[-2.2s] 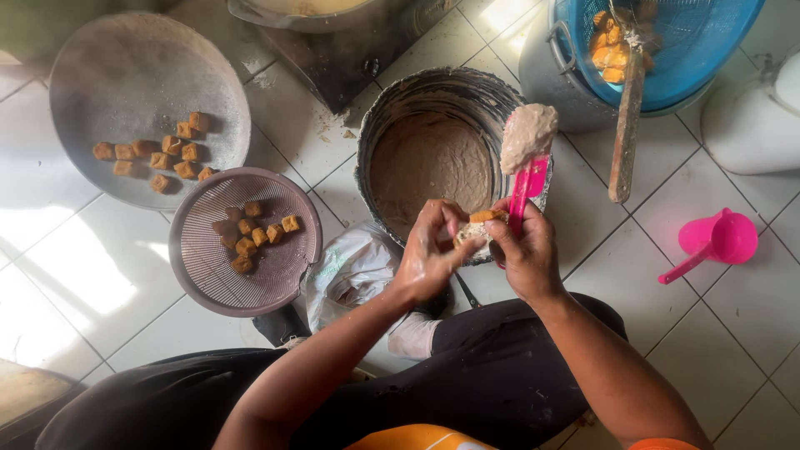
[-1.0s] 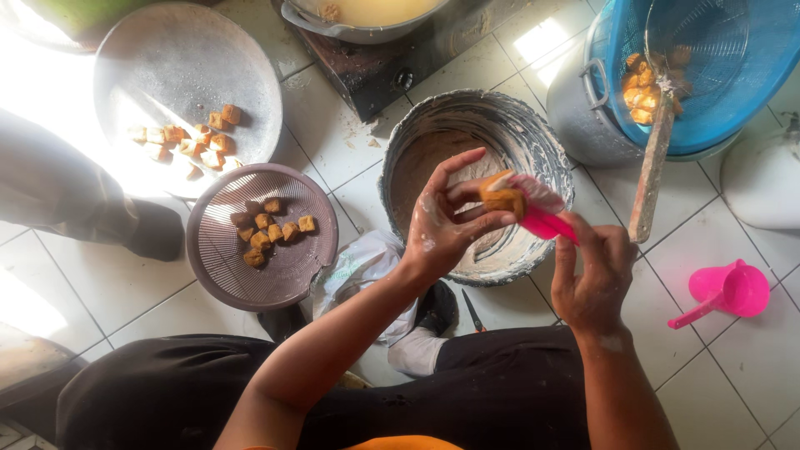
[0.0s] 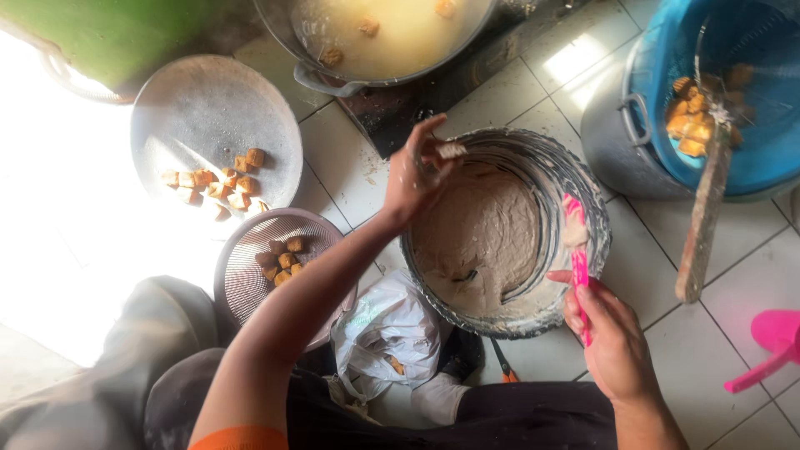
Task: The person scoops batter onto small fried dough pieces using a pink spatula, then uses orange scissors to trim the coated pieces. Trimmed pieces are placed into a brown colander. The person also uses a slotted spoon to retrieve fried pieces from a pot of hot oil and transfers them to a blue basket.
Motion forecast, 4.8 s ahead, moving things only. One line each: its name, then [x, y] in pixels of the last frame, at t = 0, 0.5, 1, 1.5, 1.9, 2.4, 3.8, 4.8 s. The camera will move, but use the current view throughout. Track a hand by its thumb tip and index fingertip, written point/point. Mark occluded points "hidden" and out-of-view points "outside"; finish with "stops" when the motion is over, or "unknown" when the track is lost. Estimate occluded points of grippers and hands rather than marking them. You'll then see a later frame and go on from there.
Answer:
pink spatula: [579, 260] [585, 198] [470, 271] [459, 279] [498, 234] [522, 222] [508, 269] [585, 279]
fried dough cube: [446, 153] [361, 38] hidden hidden hidden hidden hidden hidden
fried dough cube: [298, 270] [298, 270] [298, 270] [292, 277] [331, 211] [463, 269] [411, 250] hidden
left hand: [459, 157]/[443, 111] [376, 61]/[353, 17] [326, 275]/[288, 274] [313, 279]/[299, 279] [346, 212]/[341, 213] [480, 243]/[481, 254] [442, 240]/[441, 207] unknown
right hand: [585, 287]/[552, 276] [584, 223]/[546, 219] [486, 292]/[483, 285] [480, 298]/[470, 296] [480, 269]/[484, 265] [485, 258]/[491, 251] [523, 283]/[525, 260] [601, 285]/[565, 289]

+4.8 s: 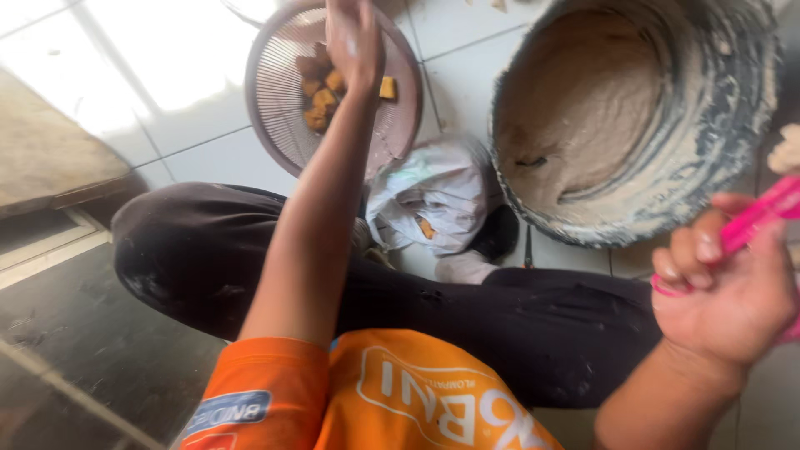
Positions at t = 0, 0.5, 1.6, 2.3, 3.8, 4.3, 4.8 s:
pink spatula: [762, 215] [749, 169] [737, 166] [714, 177] [535, 163] [695, 152] [738, 169]
fried dough cube: [366, 84] [364, 84] [739, 172] [704, 103] hidden hidden hidden
fried dough cube: [324, 100] [324, 100] [324, 100] [324, 100] [330, 95] [566, 83] [643, 186]
right hand: [782, 229]/[720, 218] [741, 212]/[686, 194] [726, 223]/[711, 177] [731, 214]/[750, 189] [551, 178]/[546, 172] [636, 172]/[639, 173] [642, 192]/[651, 181]

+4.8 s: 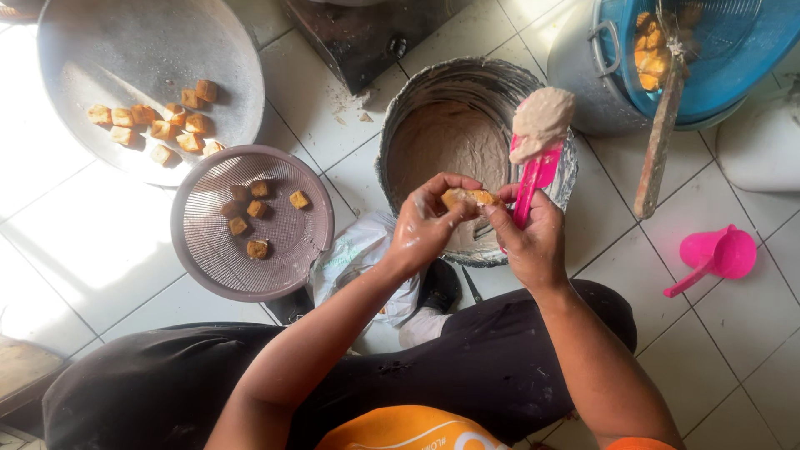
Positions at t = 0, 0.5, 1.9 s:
pink spatula: [535, 171] [498, 188] [503, 155]
fried dough cube: [469, 200] [422, 168] [389, 129]
left hand: [475, 205]/[475, 189] [443, 158]/[444, 154] [406, 138]/[410, 133]
right hand: [490, 207]/[496, 199] [511, 197]/[478, 210] [512, 195]/[496, 180]

